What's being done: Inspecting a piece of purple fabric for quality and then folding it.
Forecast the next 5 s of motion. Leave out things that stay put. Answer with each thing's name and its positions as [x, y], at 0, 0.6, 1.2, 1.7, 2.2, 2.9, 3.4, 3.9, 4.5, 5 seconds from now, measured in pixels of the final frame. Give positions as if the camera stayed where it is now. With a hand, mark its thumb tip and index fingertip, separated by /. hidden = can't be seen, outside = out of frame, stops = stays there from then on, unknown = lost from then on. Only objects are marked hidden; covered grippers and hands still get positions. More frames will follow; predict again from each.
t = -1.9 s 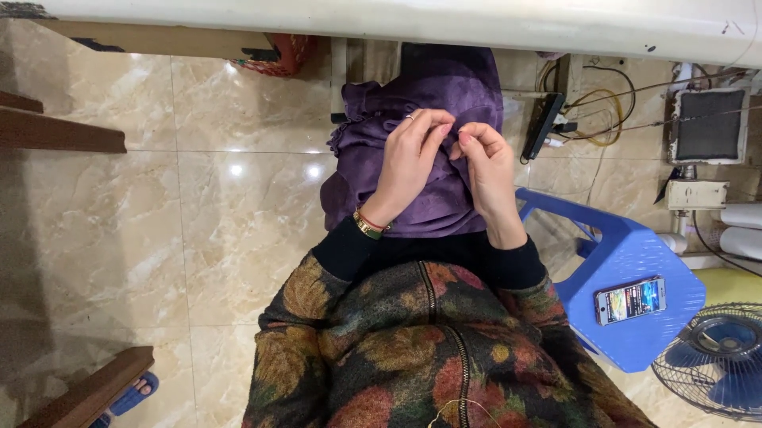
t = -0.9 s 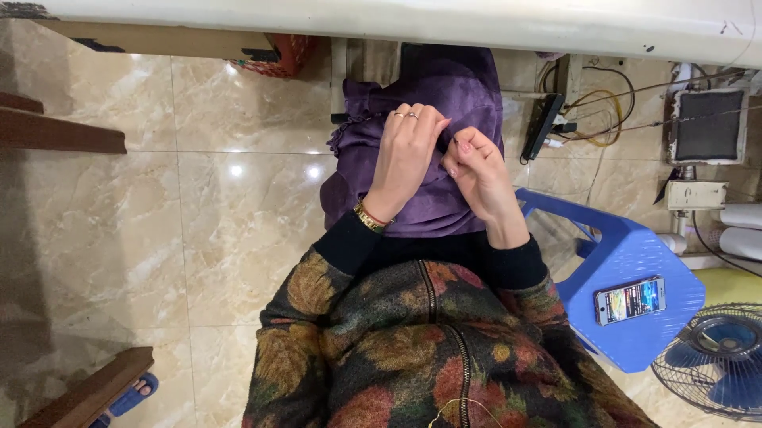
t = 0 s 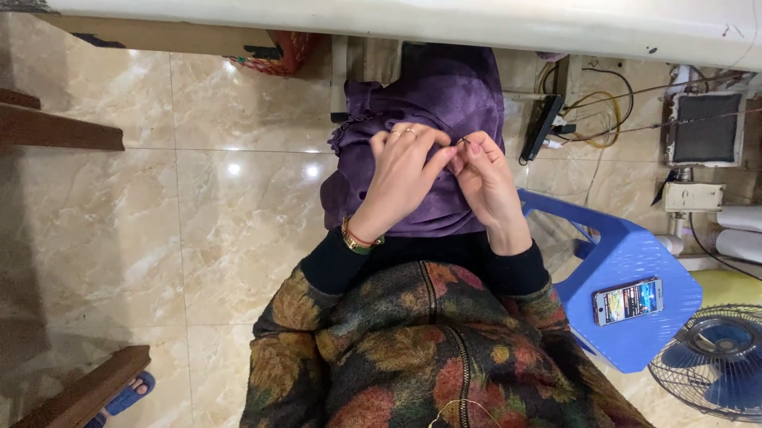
left hand: [453, 151]/[449, 147] [455, 137]/[466, 140] [457, 128]/[462, 135] [459, 116]/[464, 125] [460, 111]/[464, 109] [459, 105]/[454, 119] [445, 144]/[450, 151] [452, 142]/[461, 147] [451, 141]/[455, 146] [457, 140]/[464, 144]
right hand: [472, 142]/[468, 150] [472, 143]/[472, 150] [456, 151]/[462, 157] [455, 152]/[460, 162] [471, 144]/[472, 151] [464, 145]/[471, 151] [470, 134]/[484, 129] [471, 137]/[485, 136] stops

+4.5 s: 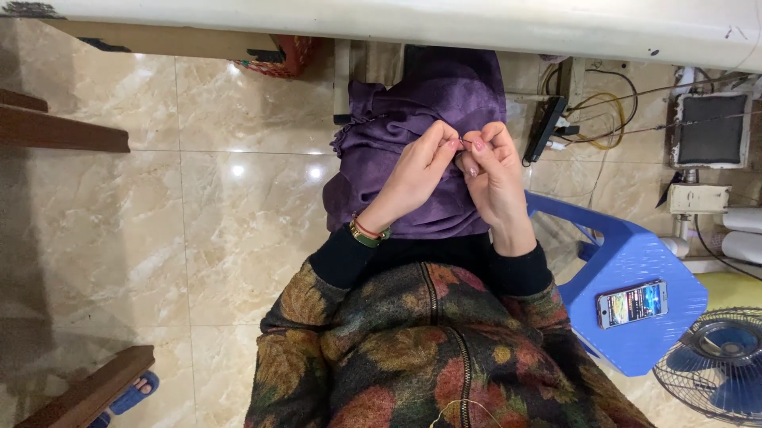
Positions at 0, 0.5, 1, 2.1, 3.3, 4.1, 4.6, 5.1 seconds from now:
left hand: [452, 142]/[457, 147] [458, 141]/[465, 145] [468, 141]/[476, 140] [451, 141]/[461, 142] [450, 140]/[458, 134] stops
right hand: [474, 140]/[485, 139] [475, 138]/[490, 141] [479, 139]/[495, 140] [466, 143]/[473, 152] [456, 139]/[483, 134] [457, 143]/[473, 148] [473, 143]/[487, 144] [462, 139]/[463, 133]

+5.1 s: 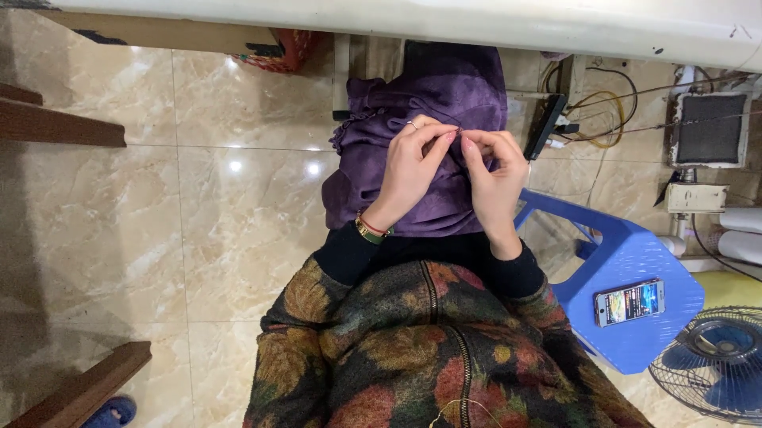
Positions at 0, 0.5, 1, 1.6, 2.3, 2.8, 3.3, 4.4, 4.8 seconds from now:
needle with dark thread: [460, 132] [461, 131] [464, 131] [469, 132] [471, 131] [465, 134] [462, 142] [463, 149] [464, 148]
left hand: [450, 135]/[458, 129] [451, 136]/[459, 130] [455, 137]/[461, 131] [458, 136]/[461, 121] [459, 133]/[466, 130] [457, 129]/[455, 133] [443, 106]/[451, 119] [446, 171]/[451, 171] [451, 171]/[451, 172]
right hand: [463, 138]/[464, 132] [460, 137]/[462, 133] [464, 133]/[465, 129] [473, 132]/[471, 132] [480, 137]/[473, 139] [470, 137]/[467, 147] [462, 145]/[464, 153] [471, 141]/[472, 144] [474, 140]/[472, 142]

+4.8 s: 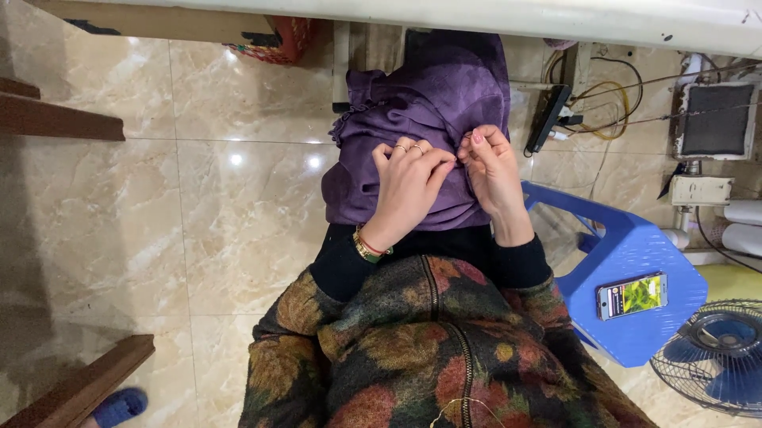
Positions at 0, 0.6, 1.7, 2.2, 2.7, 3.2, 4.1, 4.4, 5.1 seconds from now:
needle with dark thread: [466, 141] [446, 145] [437, 146] [440, 145] [459, 127] [456, 136] [451, 130] stops
left hand: [452, 165]/[452, 166] [429, 81]/[436, 80] [443, 73]/[454, 73] [428, 91]/[434, 60] [453, 130]/[452, 122] [447, 143]/[448, 144] [446, 133]/[449, 133] [441, 127]/[451, 125] [440, 126]/[448, 123]
right hand: [475, 132]/[474, 135] [463, 134]/[469, 137] [442, 138]/[449, 141] [445, 137]/[453, 140] [456, 129]/[461, 132] [457, 128]/[462, 131] [449, 128]/[455, 130] [449, 129]/[454, 126] [458, 131]/[452, 123]

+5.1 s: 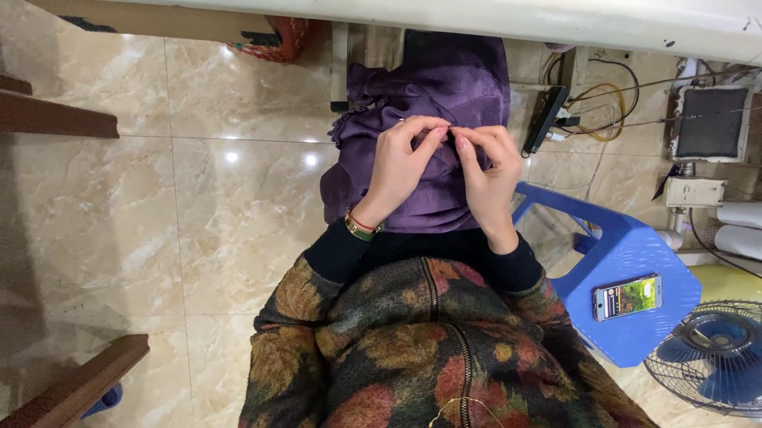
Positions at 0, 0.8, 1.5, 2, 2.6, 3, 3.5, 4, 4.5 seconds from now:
needle with dark thread: [451, 130] [460, 126] [455, 127] [459, 127] [465, 120] stops
right hand: [460, 135]/[454, 126] [472, 128]/[474, 119] [454, 132]/[460, 119] [464, 126]/[463, 127] [474, 121]/[470, 121] stops

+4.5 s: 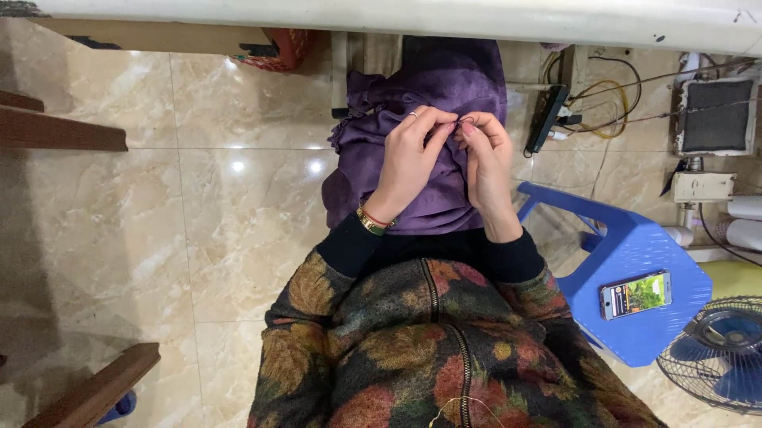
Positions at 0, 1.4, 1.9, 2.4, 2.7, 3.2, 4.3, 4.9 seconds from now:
needle with dark thread: [463, 120] [463, 125] [465, 129] [467, 128] [465, 131] [455, 145] [436, 153] [434, 150]
left hand: [448, 125]/[455, 121] [451, 129]/[453, 129] [453, 131]/[456, 130] [454, 131]/[457, 129] [452, 129]/[456, 129] [433, 151]/[431, 138] [425, 155]/[441, 157] [427, 149]/[433, 154]
right hand: [466, 123]/[464, 120] [479, 121]/[469, 121] [478, 125]/[469, 127] [482, 127]/[473, 130] [481, 133]/[470, 138] [460, 139]/[458, 142] [437, 153]/[445, 152] [439, 149]/[448, 149]

